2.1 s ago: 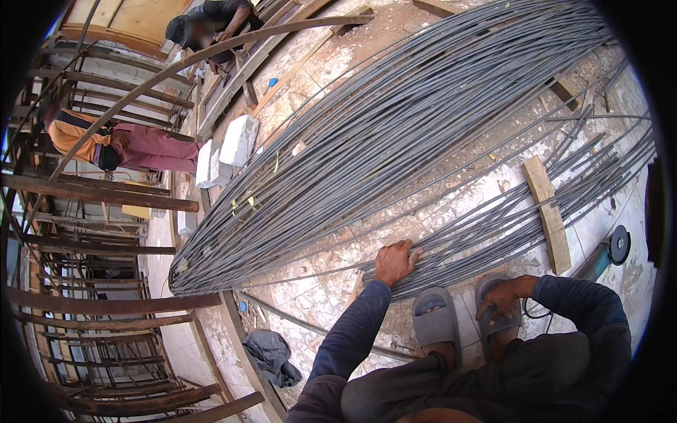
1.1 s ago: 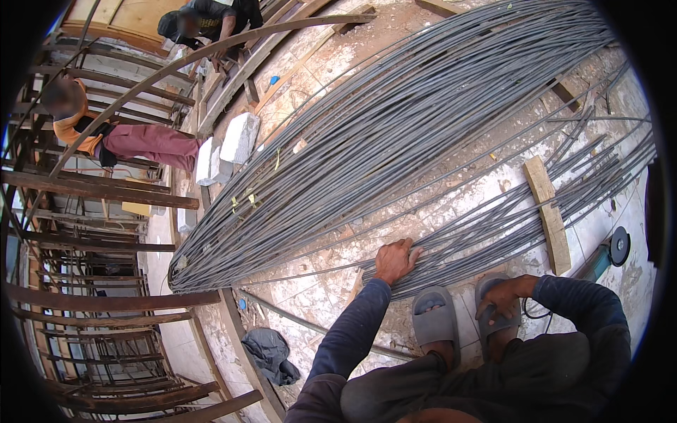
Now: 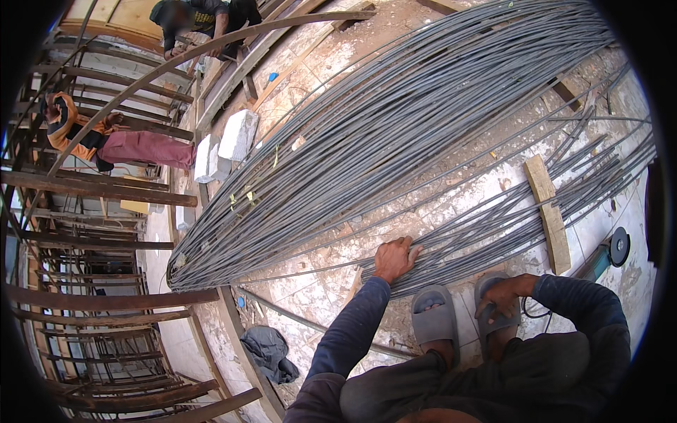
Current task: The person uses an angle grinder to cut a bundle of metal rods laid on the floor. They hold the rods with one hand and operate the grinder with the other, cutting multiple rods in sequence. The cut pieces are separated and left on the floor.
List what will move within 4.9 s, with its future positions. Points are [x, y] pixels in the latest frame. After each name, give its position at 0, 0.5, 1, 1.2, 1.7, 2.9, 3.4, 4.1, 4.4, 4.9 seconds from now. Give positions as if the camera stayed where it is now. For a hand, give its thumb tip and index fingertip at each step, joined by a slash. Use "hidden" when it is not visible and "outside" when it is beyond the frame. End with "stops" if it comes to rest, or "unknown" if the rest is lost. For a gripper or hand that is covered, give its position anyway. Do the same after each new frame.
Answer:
left hand: [421, 247]/[409, 245] [420, 246]/[408, 245] [420, 246]/[409, 246] [421, 247]/[409, 245] [422, 247]/[409, 244] [401, 227]/[397, 232] [397, 216]/[399, 231] [415, 230]/[405, 234] stops

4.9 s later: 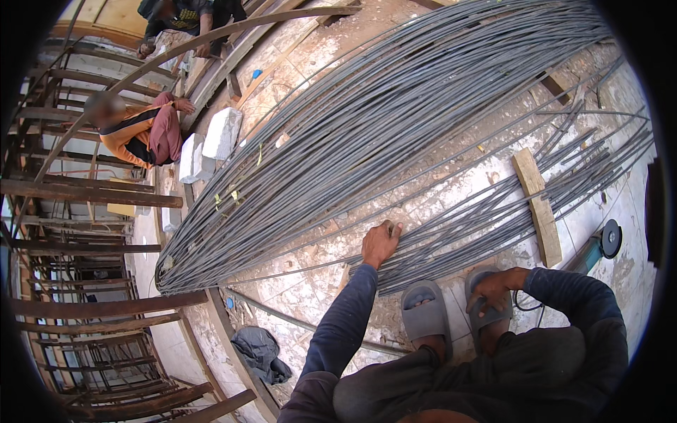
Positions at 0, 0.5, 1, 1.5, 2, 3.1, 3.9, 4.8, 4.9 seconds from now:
left hand: [402, 225]/[391, 230] [401, 225]/[392, 231] [401, 225]/[392, 230] [402, 225]/[392, 231] [402, 225]/[391, 230] [396, 222]/[388, 219] [425, 362]/[418, 358] [444, 338]/[438, 328] [445, 335]/[439, 323]

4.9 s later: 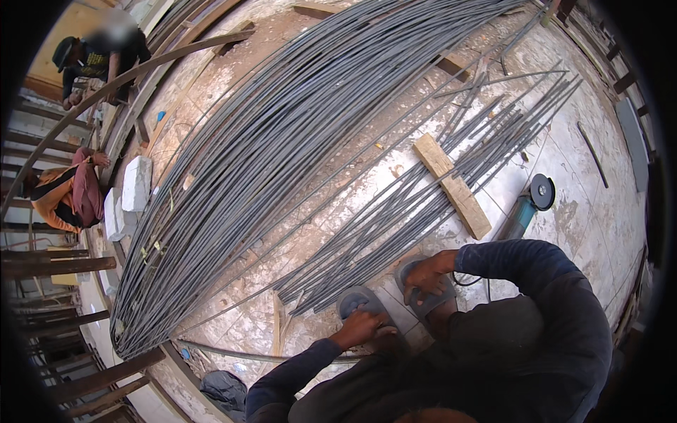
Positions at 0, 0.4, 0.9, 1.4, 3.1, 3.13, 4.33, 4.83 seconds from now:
left hand: [393, 332]/[385, 322] [399, 319]/[390, 312] [393, 336]/[387, 322] [378, 347]/[384, 338] [362, 354]/[373, 347] [362, 355]/[373, 347] [309, 256]/[306, 252] [311, 265]/[309, 259]
right hand: [422, 303]/[408, 303] [425, 302]/[411, 304] [422, 303]/[410, 303] [425, 302]/[412, 303] [425, 303]/[413, 302] [424, 303]/[412, 303] [402, 301]/[404, 287] [485, 166]/[477, 148]

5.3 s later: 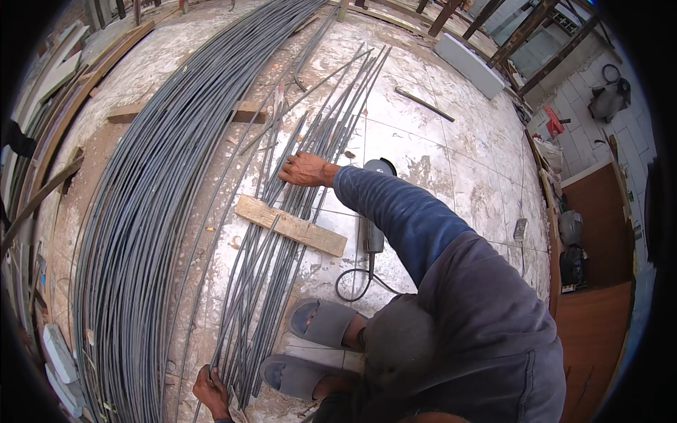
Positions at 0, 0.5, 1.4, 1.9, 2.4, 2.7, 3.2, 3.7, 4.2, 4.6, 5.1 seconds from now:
long steel rod: [241, 296] [241, 296] [241, 296] [241, 296] [239, 298] [243, 304] [230, 336] [215, 350] [222, 409] [208, 418] [188, 366]
left hand: [212, 371]/[208, 370] [222, 371]/[217, 370] [217, 376]/[218, 381] [217, 356]/[218, 369] [223, 364]/[213, 353] [207, 407]/[198, 402] [201, 417]/[197, 421] [199, 385]/[193, 391] outside outside [147, 404]/[155, 419]
right hand: [287, 178]/[288, 172] [265, 157]/[263, 155] [259, 174]/[259, 167] [235, 208]/[234, 199] [246, 305]/[238, 294] [250, 298]/[242, 295] [257, 288]/[238, 287] [235, 292]/[230, 286] [234, 379]/[241, 365] [215, 403]/[229, 390] [196, 321]/[218, 303]

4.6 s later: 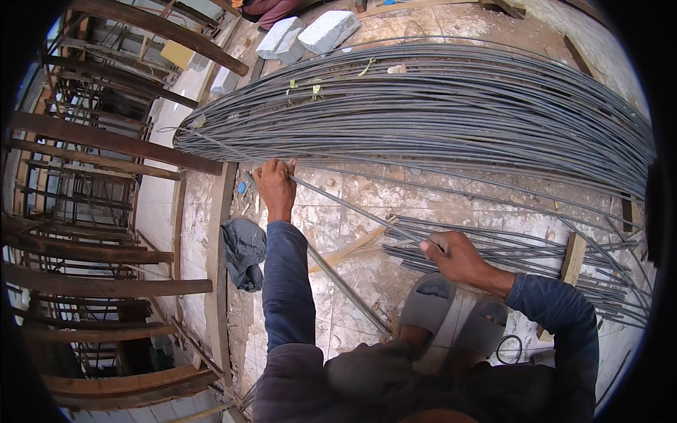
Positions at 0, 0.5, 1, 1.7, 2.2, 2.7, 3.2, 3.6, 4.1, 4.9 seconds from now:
long steel rod: [349, 205] [406, 184] [408, 193] [458, 239] [401, 203] [404, 215] [402, 189] [464, 228] [471, 225] [476, 224]
left hand: [295, 161]/[286, 171] [372, 149]/[357, 159] [390, 168]/[374, 167] [444, 234]/[429, 219] [381, 195]/[351, 184] [411, 223]/[394, 213] [404, 179]/[380, 185] [479, 235]/[462, 223] [457, 223]/[449, 217] [481, 224]/[473, 219]
right hand: [425, 244]/[435, 256] [513, 224]/[524, 241] [539, 247]/[554, 261] [559, 282]/[566, 294] [532, 262]/[544, 270] [546, 286]/[556, 294] [563, 284]/[573, 295] [580, 298]/[587, 304] [509, 264]/[516, 256] [587, 281]/[591, 281]

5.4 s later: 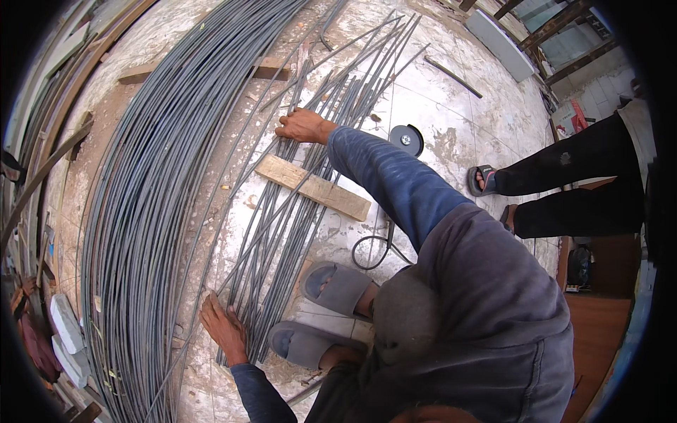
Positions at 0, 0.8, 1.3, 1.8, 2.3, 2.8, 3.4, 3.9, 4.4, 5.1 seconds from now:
long steel rod: [243, 260] [242, 258] [243, 259] [244, 257] [244, 259] [244, 259] [241, 264] [248, 257] [256, 245] [250, 253]
short steel rod: [262, 196] [271, 201] [281, 207] [281, 205] [282, 208] [283, 206] [280, 210] [284, 207] [294, 192] [288, 204]
right hand: [287, 133]/[285, 130] [306, 158]/[300, 155] [327, 154]/[327, 147] [328, 153]/[331, 144] [335, 146]/[337, 138] [340, 139]/[342, 132] [338, 143]/[342, 132] [348, 133]/[354, 124] [345, 135]/[347, 121] [369, 143]/[376, 135]

